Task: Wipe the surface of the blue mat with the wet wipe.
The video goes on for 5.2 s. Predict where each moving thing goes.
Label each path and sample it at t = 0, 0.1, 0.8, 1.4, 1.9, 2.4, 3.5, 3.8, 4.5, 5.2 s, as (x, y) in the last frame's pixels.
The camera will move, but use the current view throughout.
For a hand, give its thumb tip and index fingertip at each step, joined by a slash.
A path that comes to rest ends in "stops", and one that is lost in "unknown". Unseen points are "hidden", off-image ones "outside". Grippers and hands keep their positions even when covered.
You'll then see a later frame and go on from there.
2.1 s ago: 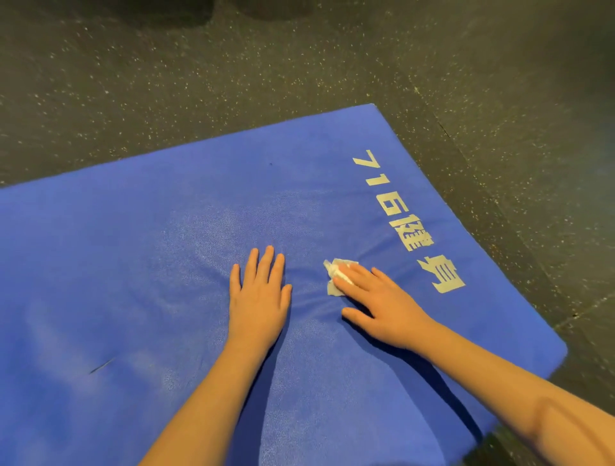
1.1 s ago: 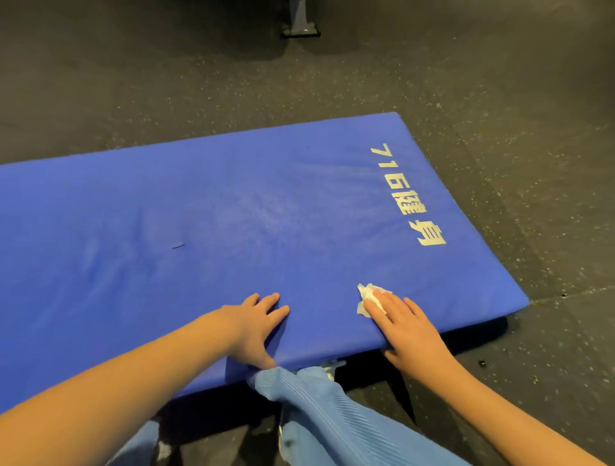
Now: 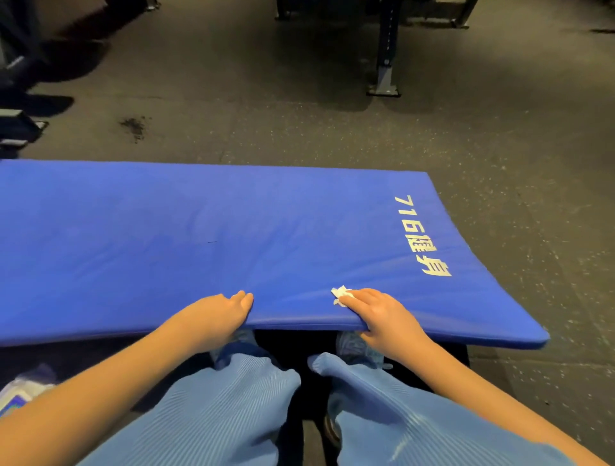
blue gym mat: (216, 245) (210, 245) (202, 257) (254, 267) stops
white wet wipe: (342, 295) (334, 295) (298, 313) (339, 318) (372, 318) (394, 317) (394, 259) (381, 259) (364, 255) (364, 235)
left hand: (234, 321)/(237, 312) (222, 320)/(230, 312) (193, 343)/(208, 322) (308, 301)/(307, 286) (316, 297)/(314, 285) (316, 299)/(315, 284) (316, 299)/(315, 285) (314, 304)/(311, 294) (320, 274)/(318, 262) (308, 275)/(315, 265)
right hand: (367, 334)/(338, 304) (357, 332)/(331, 305) (305, 351)/(292, 323) (349, 328)/(339, 329) (376, 320)/(374, 326) (394, 317)/(395, 324) (398, 267)/(398, 273) (387, 262)/(386, 267) (370, 259)/(368, 260) (368, 243)/(365, 240)

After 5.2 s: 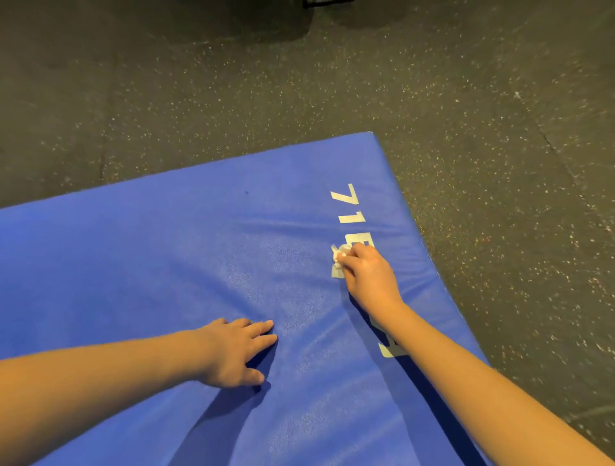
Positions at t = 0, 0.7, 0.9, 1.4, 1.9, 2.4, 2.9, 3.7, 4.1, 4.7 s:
white wet wipe: (340, 259) (347, 220) (330, 227) (315, 191) (334, 139) (337, 152) (366, 163) (360, 218) (374, 225) (380, 247)
left hand: (265, 373)/(276, 333) (301, 261)/(297, 240) (296, 233)/(292, 225) (294, 223)/(286, 206) (295, 214)/(285, 208) (297, 214)/(291, 199) (310, 211)/(294, 197) (308, 226)/(298, 212) (325, 252)/(314, 233) (325, 257)/(313, 242)
right hand: (348, 270)/(343, 268) (360, 225)/(356, 226) (342, 238)/(338, 234) (328, 200)/(326, 201) (349, 144)/(342, 143) (353, 160)/(351, 167) (374, 165)/(372, 171) (368, 224)/(366, 225) (382, 227)/(379, 229) (389, 245)/(390, 250)

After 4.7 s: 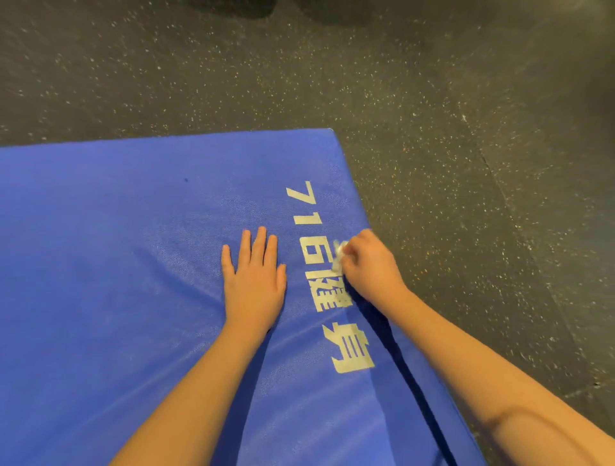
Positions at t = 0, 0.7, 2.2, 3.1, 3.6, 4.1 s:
white wet wipe: (339, 257) (355, 289) (385, 438) outside (411, 417) (380, 447)
left hand: (280, 265)/(266, 247) (303, 324)/(285, 296) (343, 450)/(318, 374) (344, 442)/(322, 373) (324, 416)/(302, 372) (324, 417)/(302, 371)
right hand: (348, 255)/(349, 260) (364, 289)/(363, 292) (392, 437)/(395, 446) outside (418, 423)/(416, 425) (390, 457)/(381, 446)

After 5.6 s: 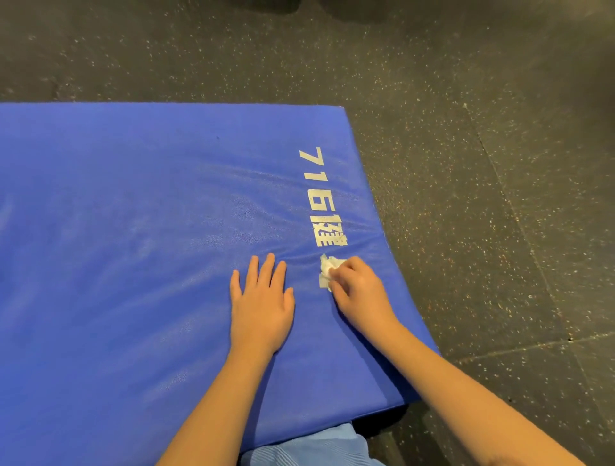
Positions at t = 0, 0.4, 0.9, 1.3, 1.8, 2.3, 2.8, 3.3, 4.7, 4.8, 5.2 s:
white wet wipe: (330, 270) (330, 248) (339, 240) (327, 221) (334, 187) (306, 181) (302, 193) (306, 163) (270, 125) (244, 135) (231, 117)
left hand: (288, 285)/(281, 261) (286, 288)/(278, 275) (278, 241)/(269, 226) (280, 241)/(270, 226) (280, 238)/(271, 229) (258, 200)/(247, 186) (241, 184)/(231, 173) (238, 183)/(232, 172) (202, 176)/(190, 164) stops
right hand: (336, 279)/(338, 285) (334, 265)/(340, 273) (347, 245)/(351, 252) (334, 228)/(339, 232) (341, 191)/(344, 199) (310, 189)/(314, 195) (313, 197)/(313, 194) (307, 171)/(311, 178) (276, 128)/(278, 137) (254, 143)/(258, 150) (241, 123)/(248, 129)

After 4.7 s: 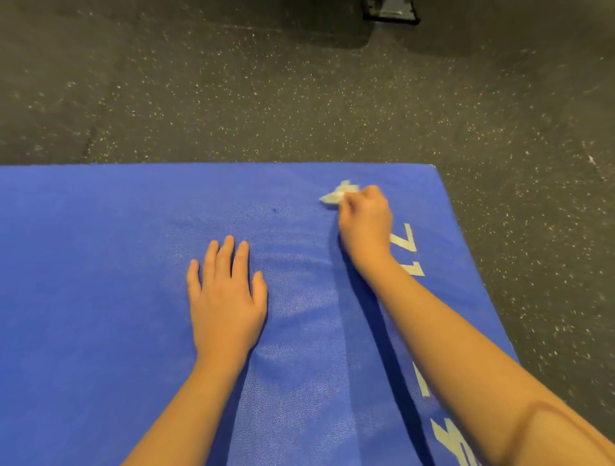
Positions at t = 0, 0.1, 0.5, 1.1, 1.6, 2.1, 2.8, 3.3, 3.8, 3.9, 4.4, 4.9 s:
white wet wipe: (340, 194) (308, 208) (291, 183) (279, 191) (314, 220) (318, 238) (339, 263) (306, 327) (308, 323) (302, 330) (271, 408) (283, 455)
left hand: (253, 271)/(237, 248) (254, 271)/(238, 248) (252, 272)/(238, 249) (250, 272)/(238, 250) (249, 271)/(239, 249) (250, 277)/(239, 257) (241, 335)/(233, 301) (242, 337)/(234, 303) (253, 422)/(238, 385) (247, 434)/(232, 398) (248, 437)/(232, 384) outside
right hand: (349, 199)/(349, 208) (320, 220)/(325, 227) (304, 192)/(311, 197) (290, 197)/(295, 206) (321, 227)/(327, 234) (321, 243)/(323, 250) (344, 276)/(343, 279) (310, 342)/(310, 348) (314, 333)/(315, 340) (306, 343)/(305, 353) (290, 443)/(294, 452) (304, 464)/(310, 462)

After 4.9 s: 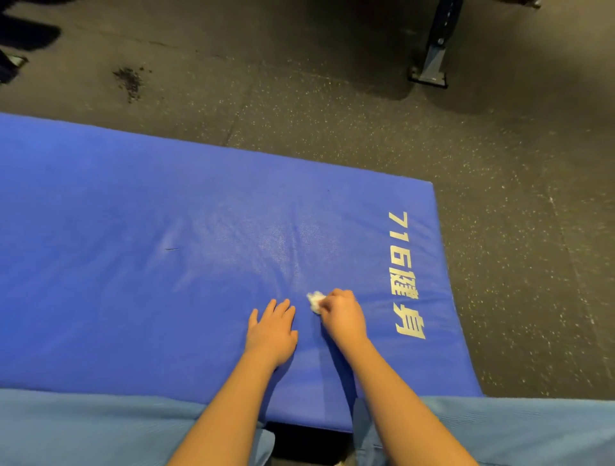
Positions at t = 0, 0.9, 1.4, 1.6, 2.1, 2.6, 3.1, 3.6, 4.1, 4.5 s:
blue gym mat: (211, 269) (211, 269) (211, 269) (211, 269) (211, 269) (181, 273) (183, 254) (230, 271) (250, 273) (250, 272)
white wet wipe: (316, 302) (343, 341) (338, 366) (315, 369) (325, 363) (300, 370) (320, 323) (409, 348) (421, 389) (373, 385)
left hand: (293, 324)/(291, 299) (275, 354)/(269, 325) (274, 380)/(272, 351) (282, 375)/(280, 346) (269, 373)/(267, 342) (254, 410)/(263, 345) (215, 352)/(221, 302) (300, 363)/(310, 321) (336, 406)/(336, 349) (338, 383)/(332, 356)
right hand: (326, 305)/(328, 311) (358, 351)/(354, 352) (351, 373)/(348, 370) (330, 374)/(326, 373) (332, 366)/(336, 368) (322, 424)/(313, 400) (353, 385)/(338, 363) (435, 374)/(422, 349) (431, 407)/(432, 384) (390, 398)/(392, 399)

